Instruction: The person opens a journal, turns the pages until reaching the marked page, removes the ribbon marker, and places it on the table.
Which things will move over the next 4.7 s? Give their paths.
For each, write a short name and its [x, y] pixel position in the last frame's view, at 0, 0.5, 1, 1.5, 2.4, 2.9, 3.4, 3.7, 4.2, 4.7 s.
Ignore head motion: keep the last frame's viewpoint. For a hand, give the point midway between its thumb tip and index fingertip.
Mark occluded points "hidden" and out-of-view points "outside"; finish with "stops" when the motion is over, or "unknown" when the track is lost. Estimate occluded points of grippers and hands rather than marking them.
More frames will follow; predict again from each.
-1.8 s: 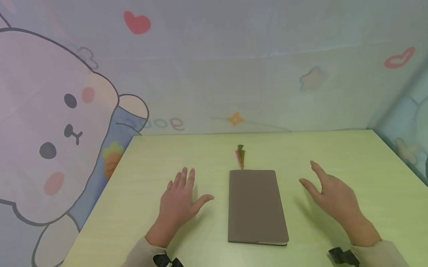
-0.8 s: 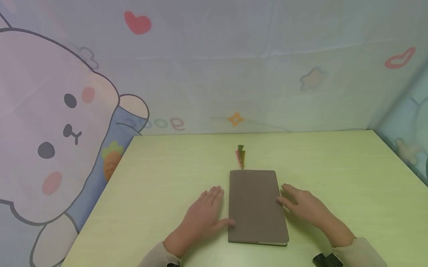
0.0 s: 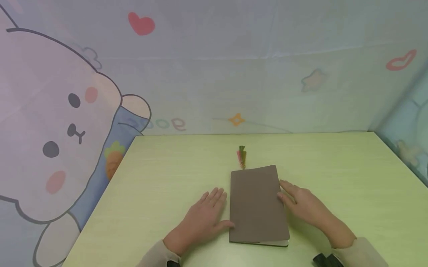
brown-covered journal: [258, 205] [257, 203] [255, 205] [246, 202] [233, 203] stops
left hand: [227, 203] [209, 187] [199, 182] [191, 178] [209, 186] [208, 190] stops
right hand: [273, 183] [263, 175] [240, 192] [228, 210] [223, 219] [228, 216] [249, 208] [261, 213] [266, 209] [264, 195]

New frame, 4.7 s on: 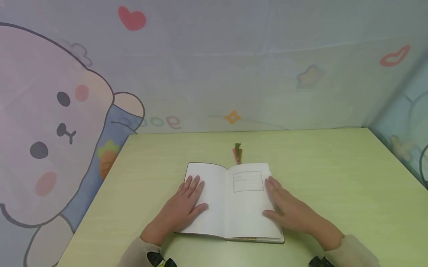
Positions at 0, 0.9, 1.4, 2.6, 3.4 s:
right hand: [260, 192] [255, 201] [254, 190] [208, 224] [202, 234]

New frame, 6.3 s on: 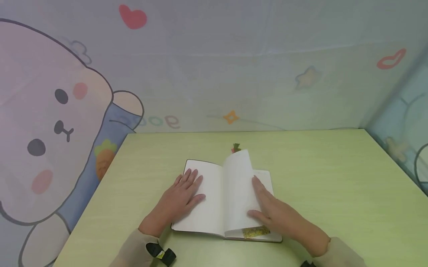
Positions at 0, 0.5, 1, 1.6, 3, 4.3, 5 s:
yellow bookmark with green tassel: [255, 231] [255, 231] [255, 231] [255, 231] [255, 231] [247, 199] [249, 199]
left hand: [202, 183] [194, 173] [186, 164] [203, 171] [200, 176] unknown
right hand: [247, 190] [224, 199] [203, 218] [200, 229] [221, 193] [246, 194] [251, 187]

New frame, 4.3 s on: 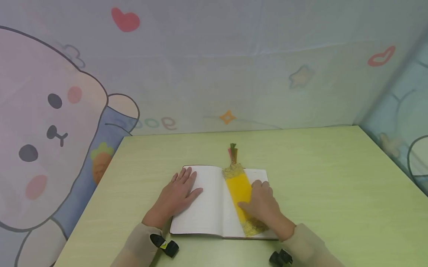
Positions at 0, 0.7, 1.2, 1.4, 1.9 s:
yellow bookmark with green tassel: [243, 198] [246, 198] [251, 190] [256, 188] [273, 185]
right hand: [243, 193] [248, 186] [254, 180] [258, 179] [274, 176]

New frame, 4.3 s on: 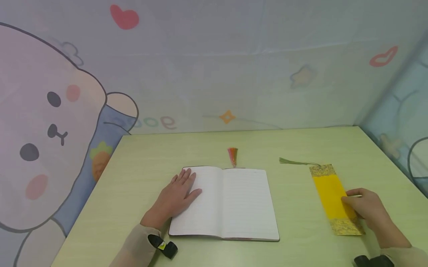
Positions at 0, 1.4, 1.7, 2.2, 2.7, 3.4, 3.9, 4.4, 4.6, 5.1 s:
right hand: [334, 191] [311, 179] [295, 180] [272, 187] [261, 200] [259, 208] [258, 201] [260, 191] [256, 191] [245, 200]

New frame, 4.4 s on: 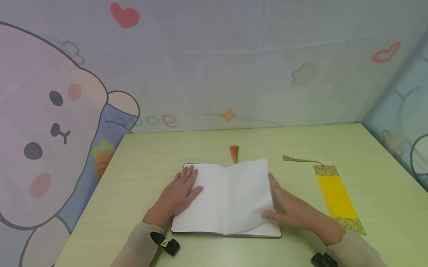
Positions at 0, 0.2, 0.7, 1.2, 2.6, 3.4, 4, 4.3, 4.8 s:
right hand: [261, 189] [258, 188] [246, 197] [232, 200] [210, 207] [241, 198] [257, 193] [260, 196] [263, 199]

